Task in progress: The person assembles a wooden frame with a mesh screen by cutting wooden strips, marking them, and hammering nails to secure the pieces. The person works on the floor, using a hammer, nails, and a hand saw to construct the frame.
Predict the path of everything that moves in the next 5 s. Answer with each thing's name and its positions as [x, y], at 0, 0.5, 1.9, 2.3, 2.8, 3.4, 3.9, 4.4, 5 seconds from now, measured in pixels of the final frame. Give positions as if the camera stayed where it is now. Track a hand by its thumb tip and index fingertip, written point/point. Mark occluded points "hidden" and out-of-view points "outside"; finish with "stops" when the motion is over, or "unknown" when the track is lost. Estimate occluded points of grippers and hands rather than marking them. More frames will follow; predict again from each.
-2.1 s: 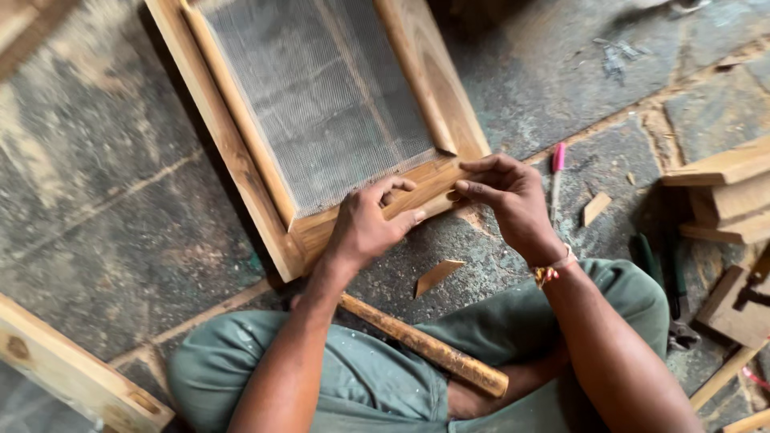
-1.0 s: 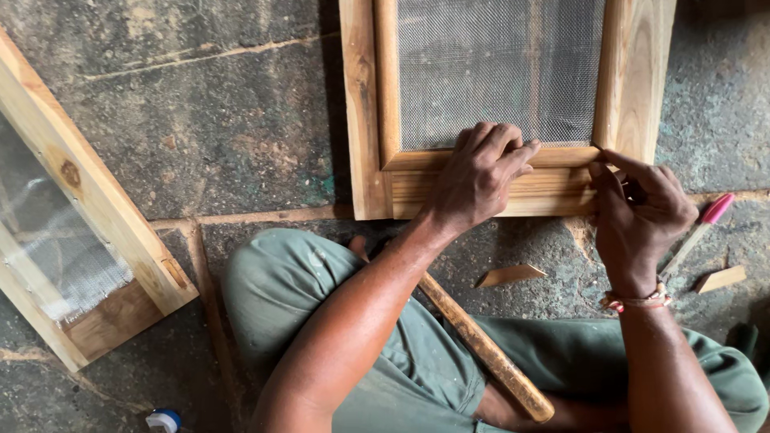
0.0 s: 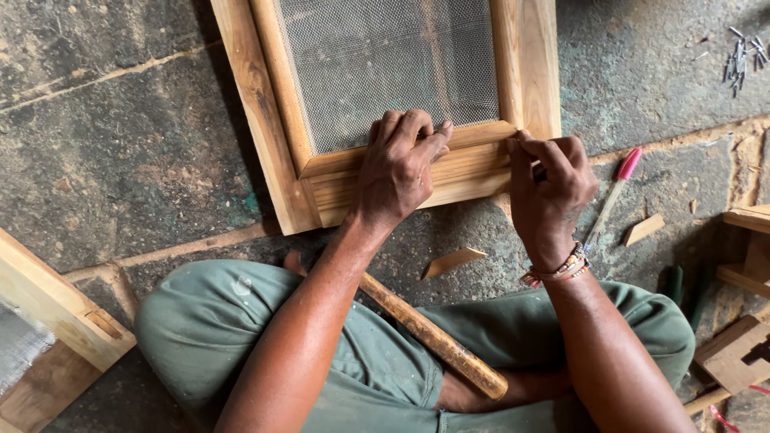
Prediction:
short mitred wooden strip: [409, 148] [411, 147] [421, 140] [421, 143] [414, 145] [412, 148] [414, 145] [403, 154] [396, 160]
left hand: [449, 143]/[453, 127] [453, 138]/[457, 127] [444, 131]/[457, 117] [453, 137]/[456, 119] [451, 139]/[454, 123] [433, 137]/[450, 124] [439, 135]/[450, 126] [445, 114]/[464, 100] [466, 126]/[477, 123]
right hand: [511, 142]/[521, 142] [507, 136]/[513, 134] [538, 143]/[533, 138] [537, 142]/[525, 134] [483, 174]/[502, 133] [462, 178]/[492, 134] [469, 150]/[494, 135] [456, 150]/[477, 143] [584, 132]/[591, 124]

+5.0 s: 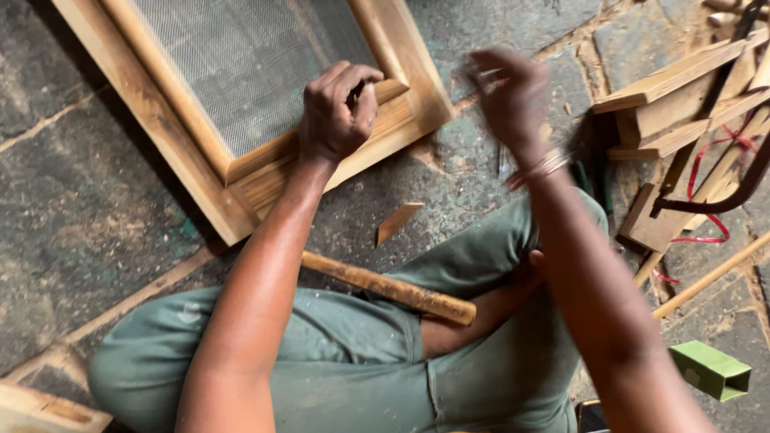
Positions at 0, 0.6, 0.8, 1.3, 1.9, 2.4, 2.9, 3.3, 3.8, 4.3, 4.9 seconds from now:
short mitred wooden strip: [318, 132] [324, 119] [323, 120] [322, 119] [323, 118] [325, 115] [319, 121] [320, 124] [320, 128] stops
wooden-handled hammer: [371, 281] [371, 281] [371, 281] [371, 281] [371, 281] [371, 281] [371, 281] [375, 268] [462, 244] [445, 163] [443, 151]
small metal nail: hidden hidden hidden hidden [548, 10] [469, 39] [376, 66] [372, 80] [379, 83] [389, 79] [391, 81]
left hand: [365, 82]/[375, 78] [362, 74]/[372, 67] [362, 72]/[373, 68] [360, 73]/[371, 67] [359, 73]/[369, 66] [365, 68]/[371, 61] [366, 71]/[367, 70] [369, 82]/[368, 80] [373, 89]/[374, 89] [380, 84]/[378, 86] [381, 84]/[381, 87]
right hand: [464, 63]/[466, 53] outside [572, 5]/[559, 0] [544, 9]/outside outside [482, 14]/[484, 7] [377, 76]/[382, 37] [379, 307]/[393, 271] [469, 292]/[468, 259] [447, 222]/[470, 171] [447, 210]/[463, 161]

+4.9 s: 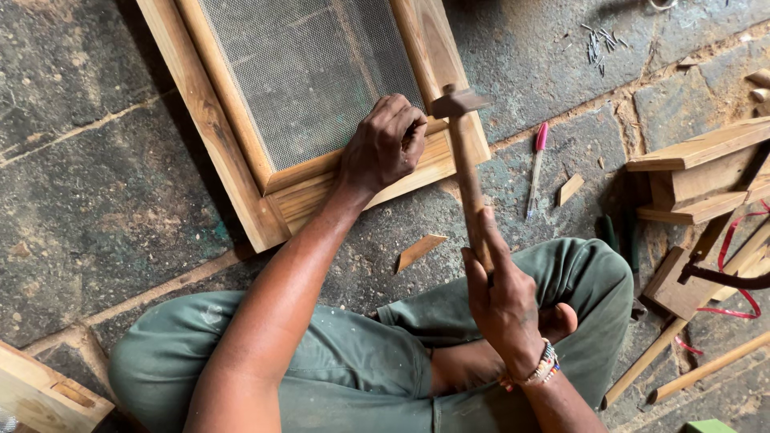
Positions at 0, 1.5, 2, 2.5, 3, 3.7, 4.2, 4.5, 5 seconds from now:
short mitred wooden strip: [357, 156] [359, 151] [360, 150] [356, 152] [354, 151] [355, 153] [381, 151] [364, 154] [364, 154]
wooden-handled hammer: [473, 202] [476, 198] [486, 190] [466, 202] [489, 185] [505, 153] [497, 94] [464, 59] [437, 67]
left hand: [417, 123]/[416, 126] [410, 129]/[421, 71] [413, 127]/[422, 76] [414, 118]/[423, 74] [401, 130]/[420, 72] [407, 131]/[412, 78] [449, 105]/[451, 86] [579, 50]/[578, 50] [576, 60]/[586, 55]
right hand: [468, 256]/[490, 211] [481, 257]/[502, 217] [481, 255]/[502, 221] [477, 255]/[494, 219] [477, 252]/[495, 219] [482, 212]/[515, 166] [465, 130]/[479, 96] [437, 144]/[442, 130] [411, 151]/[421, 148]

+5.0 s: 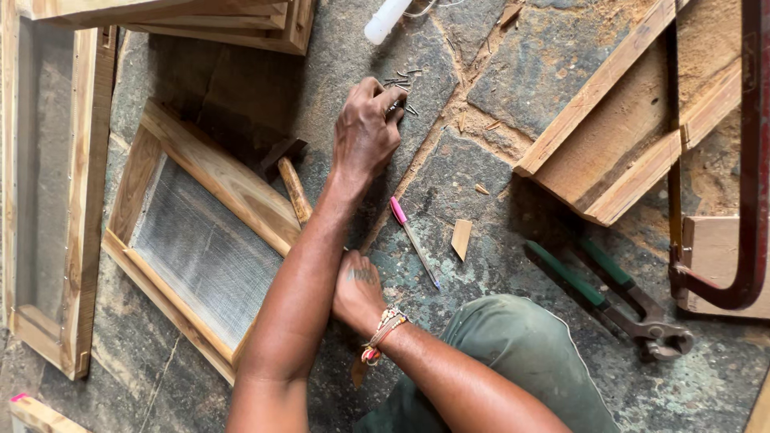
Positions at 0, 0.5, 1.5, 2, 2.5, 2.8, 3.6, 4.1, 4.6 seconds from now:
wooden-handled hammer: [300, 202] [299, 202] [347, 209] [341, 214] [292, 221] [334, 327] [339, 345] [356, 334] [382, 329]
small metal nail: hidden hidden hidden [248, 339] [247, 339] [252, 334] [273, 314] [279, 320] [279, 320]
left hand: [402, 103]/[406, 92] [404, 110]/[405, 103] [221, 371]/[222, 364] [243, 350]/[244, 345] [241, 347]/[241, 348] [244, 345]/[245, 345] [269, 329]/[265, 329] [252, 352]/[213, 363] [243, 345]/[201, 360]
right hand: [323, 277]/[341, 261] [316, 280]/[340, 264] [327, 272]/[333, 246] [323, 278]/[328, 255] [311, 317]/[297, 279] [349, 414]/[316, 383] [342, 427]/[317, 402] [356, 410]/[333, 389] [373, 398]/[352, 369]

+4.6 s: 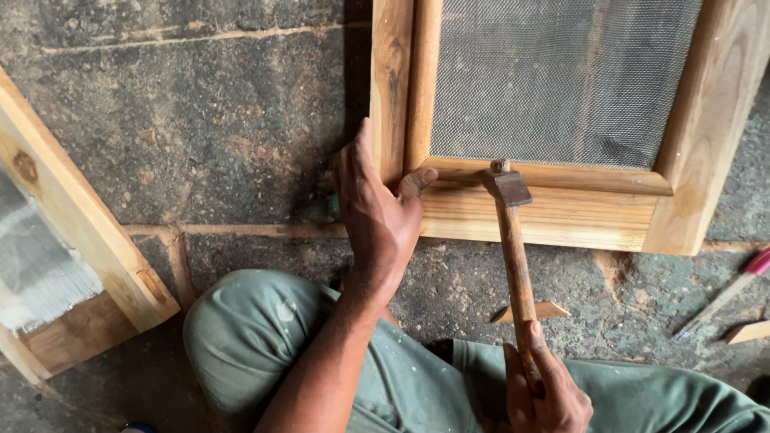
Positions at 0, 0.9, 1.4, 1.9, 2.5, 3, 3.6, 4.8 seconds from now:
wooden-handled hammer: [520, 281] [529, 270] [564, 285] [515, 269] [507, 278] [524, 322] [478, 413] [478, 413]
left hand: [437, 171]/[360, 120] [440, 169]/[366, 124] [435, 166]/[369, 123] [435, 167]/[364, 125] [437, 170]/[365, 127] [437, 165]/[370, 123] [415, 147]/[366, 123] [395, 140]/[353, 121]
right hand: [508, 349]/[536, 321] [522, 353]/[547, 330] [529, 352]/[555, 339] [512, 349]/[531, 322] [509, 344]/[531, 322] [518, 397]/[549, 362] [602, 326]/[624, 330] outside

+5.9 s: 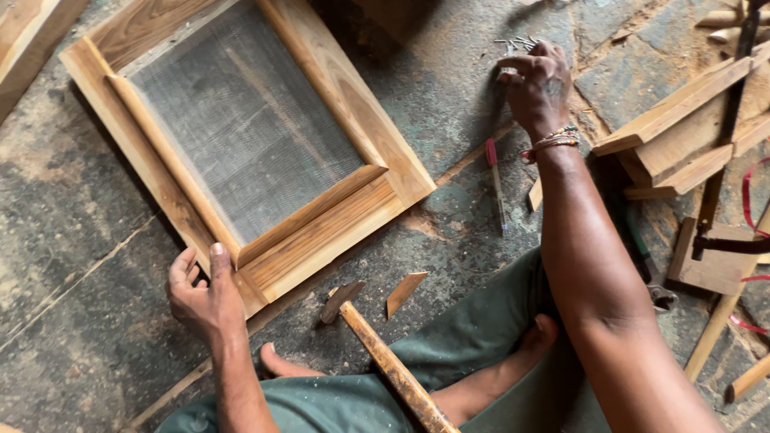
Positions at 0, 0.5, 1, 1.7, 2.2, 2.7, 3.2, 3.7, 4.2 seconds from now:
wooden-handled hammer: [391, 367] [391, 367] [391, 367] [432, 335] [370, 281] [375, 272] [376, 258] [369, 274] [381, 256]
small metal nail: hidden [379, 185] [370, 254] [316, 200] [322, 197] [324, 193] hidden hidden hidden
left hand: [221, 248]/[195, 250] [328, 251]/[327, 239] [366, 266]/[365, 256] [311, 200]/[312, 201] [317, 199]/[318, 202] [313, 195]/[318, 198] [291, 209]/[290, 193] [292, 212]/[290, 193] [286, 209]/[283, 196]
right hand: [503, 71]/[498, 62] [388, 195]/[378, 178] [370, 263]/[372, 244] [434, 362]/[427, 301] [407, 315]/[393, 278] [408, 302]/[393, 265] [409, 297]/[400, 266] [405, 302]/[390, 269] [408, 293]/[401, 262]

